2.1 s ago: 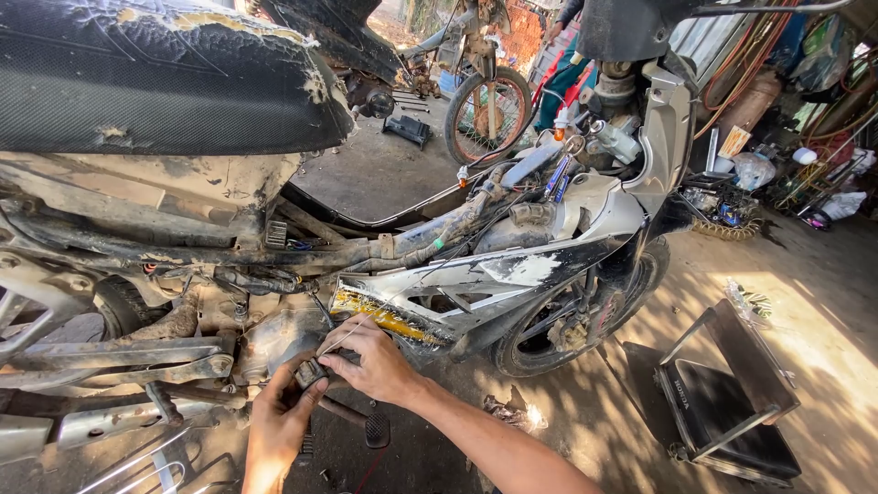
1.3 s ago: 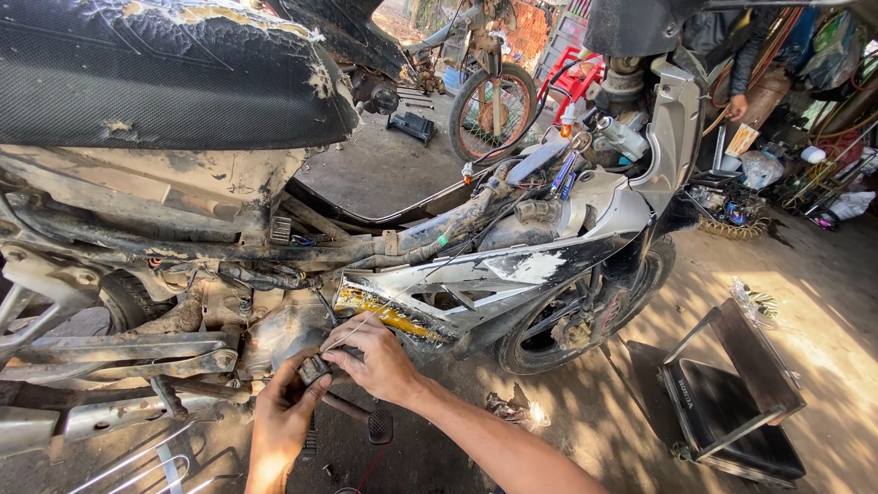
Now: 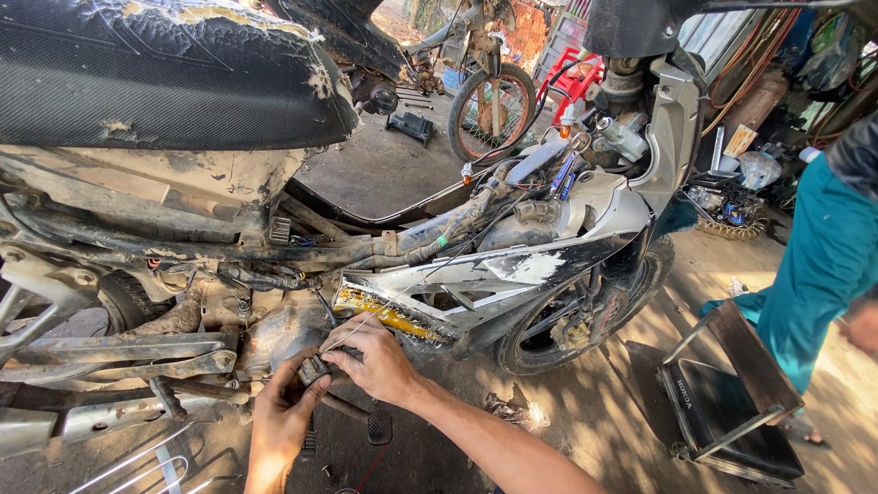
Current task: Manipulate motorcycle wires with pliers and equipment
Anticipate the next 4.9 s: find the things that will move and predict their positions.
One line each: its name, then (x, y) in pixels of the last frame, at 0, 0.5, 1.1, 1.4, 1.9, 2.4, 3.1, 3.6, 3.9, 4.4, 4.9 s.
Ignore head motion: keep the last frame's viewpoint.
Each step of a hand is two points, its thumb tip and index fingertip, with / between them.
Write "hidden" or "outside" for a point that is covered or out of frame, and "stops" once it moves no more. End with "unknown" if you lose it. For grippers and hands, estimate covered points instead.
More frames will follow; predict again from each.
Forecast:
small black flasher relay: (313, 369) (312, 370) (312, 370) (312, 370) (312, 336) (344, 286) (318, 282) (266, 259) (274, 252) stops
thin jumper wire: (387, 303) (387, 303) (388, 303) (388, 303) (393, 306) (413, 314) (382, 277) (359, 250) stops
left hand: (328, 384)/(318, 351) (327, 383)/(318, 352) (328, 383)/(317, 349) (328, 382)/(318, 350) (325, 360)/(290, 323) (355, 334)/(330, 270) (323, 325)/(312, 260) (281, 302)/(260, 235) (289, 292)/(266, 232) stops
right hand: (323, 354)/(323, 351) (322, 355)/(322, 351) (323, 354)/(323, 351) (323, 355)/(323, 350) (331, 336)/(330, 329) (352, 305)/(350, 298) (360, 345)/(370, 342) (544, 184)/(538, 179) (548, 180)/(538, 170) (542, 177)/(532, 168) (538, 187)/(531, 164)

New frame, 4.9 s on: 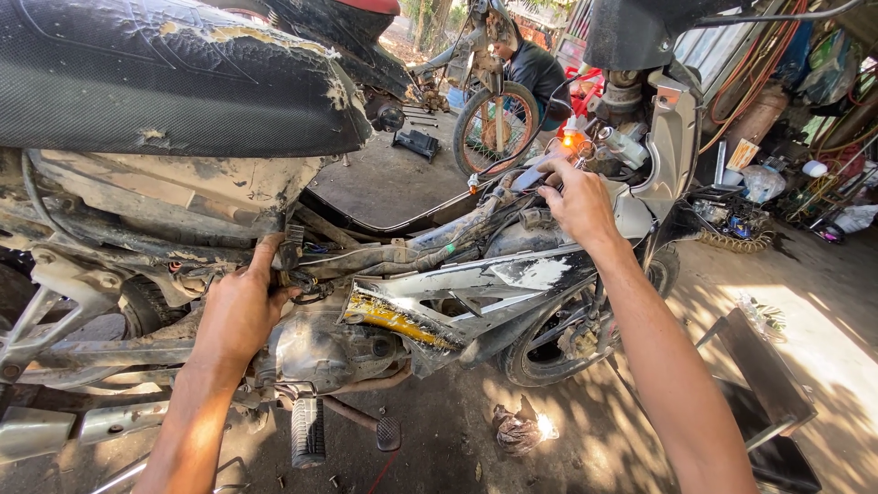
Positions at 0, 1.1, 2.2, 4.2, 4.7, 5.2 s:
small black flasher relay: (287, 257) (289, 257) (302, 270) (298, 272) (296, 269) (280, 262)
right hand: (540, 194)/(533, 172) (537, 199)/(542, 193) outside outside unknown

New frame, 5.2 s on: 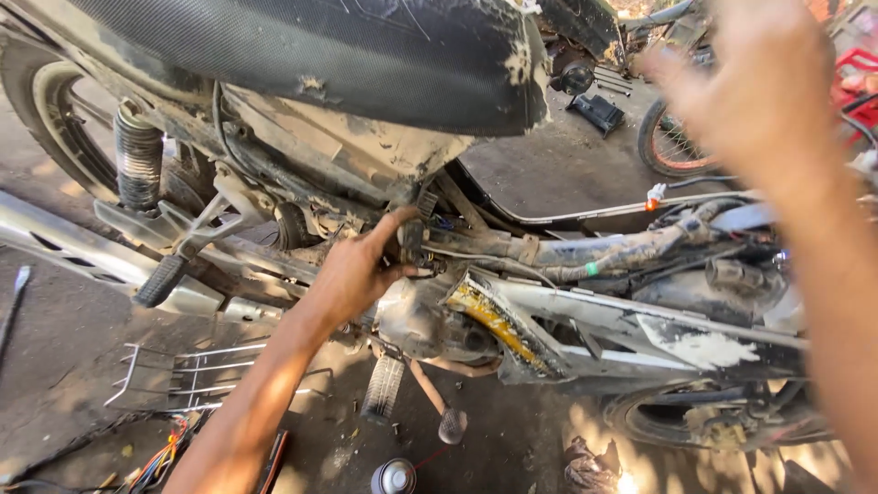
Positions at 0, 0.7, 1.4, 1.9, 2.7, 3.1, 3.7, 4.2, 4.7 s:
small black flasher relay: (410, 236) (407, 259) (425, 255) (432, 269) (445, 261) hidden hidden hidden hidden
thin jumper wire: (494, 261) (499, 287) (522, 300) (527, 302) (574, 330) (595, 332) (602, 374) (479, 428) (677, 331)
left hand: (417, 279)/(417, 217) (434, 265)/(417, 245) (458, 258)/(437, 259) (458, 271)/(433, 263) (472, 256)/(444, 257) (420, 208)/(406, 224) outside (445, 457)/(449, 415) (704, 297)/(703, 309)

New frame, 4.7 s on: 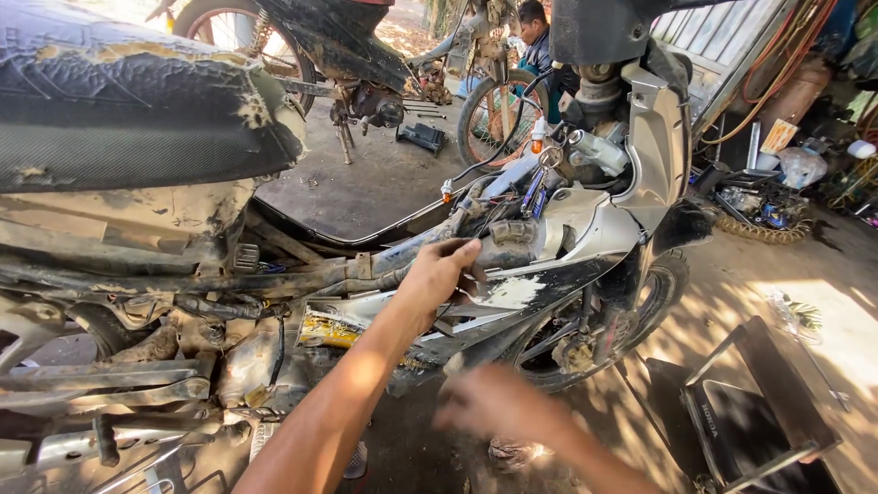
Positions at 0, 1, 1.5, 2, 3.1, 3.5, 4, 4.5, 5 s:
thin jumper wire: (473, 274) (502, 204) (451, 240) hidden hidden hidden hidden (141, 472) (119, 465)
left hand: (477, 241)/(485, 252) (493, 216)/(497, 222) (455, 251)/(456, 271) (355, 409)/(337, 425) outside (233, 457)/(251, 456) (203, 392)/(211, 356) (163, 305)/(155, 294) (154, 309)/(155, 300)
right hand: (441, 417)/(458, 409) (521, 205)/(525, 188) (518, 209)/(519, 188) (372, 400)/(371, 395) (457, 207)/(473, 208) (251, 448)/(239, 435) (270, 327)/(268, 316) (215, 313)/(221, 292) (216, 287)/(213, 306)

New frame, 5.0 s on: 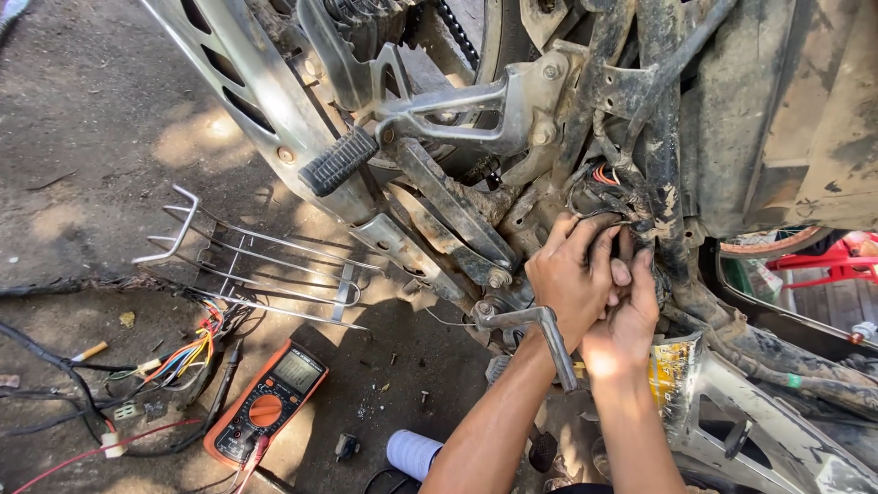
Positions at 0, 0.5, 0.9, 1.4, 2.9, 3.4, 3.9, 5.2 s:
thin jumper wire: (442, 320) (442, 321) (486, 321) hidden (448, 343) (650, 437) outside hidden
left hand: (608, 230)/(613, 222) (611, 234)/(622, 221) (631, 249)/(646, 236) (657, 246)/(645, 236) (577, 239)/(564, 234) (664, 458)/(667, 427) outside unknown
right hand: (644, 248)/(622, 261) (654, 255)/(620, 241) (668, 250)/(624, 227) (656, 249)/(608, 245) unknown

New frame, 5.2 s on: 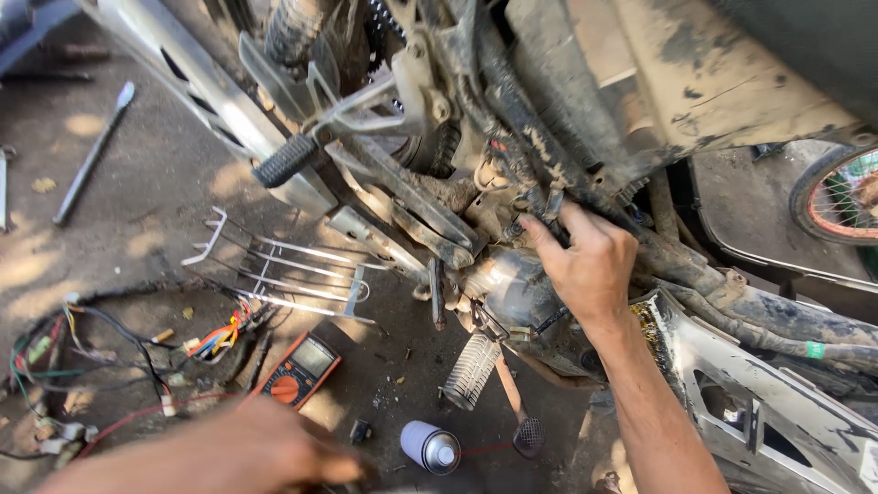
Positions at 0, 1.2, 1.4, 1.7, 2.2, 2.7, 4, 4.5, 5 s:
large metal scissors with black loop handles: hidden (419, 169) (422, 165) (425, 163) (423, 191) (423, 215) (449, 226) (467, 217) (445, 213)
right hand: (521, 223)/(546, 212) (538, 238)/(553, 228) (537, 237)/(559, 239) (539, 237)/(567, 243) (545, 233)/(546, 226) (537, 225)/(538, 221) (538, 226)/(546, 222) (537, 221)/(553, 210) (530, 226)/(547, 205)

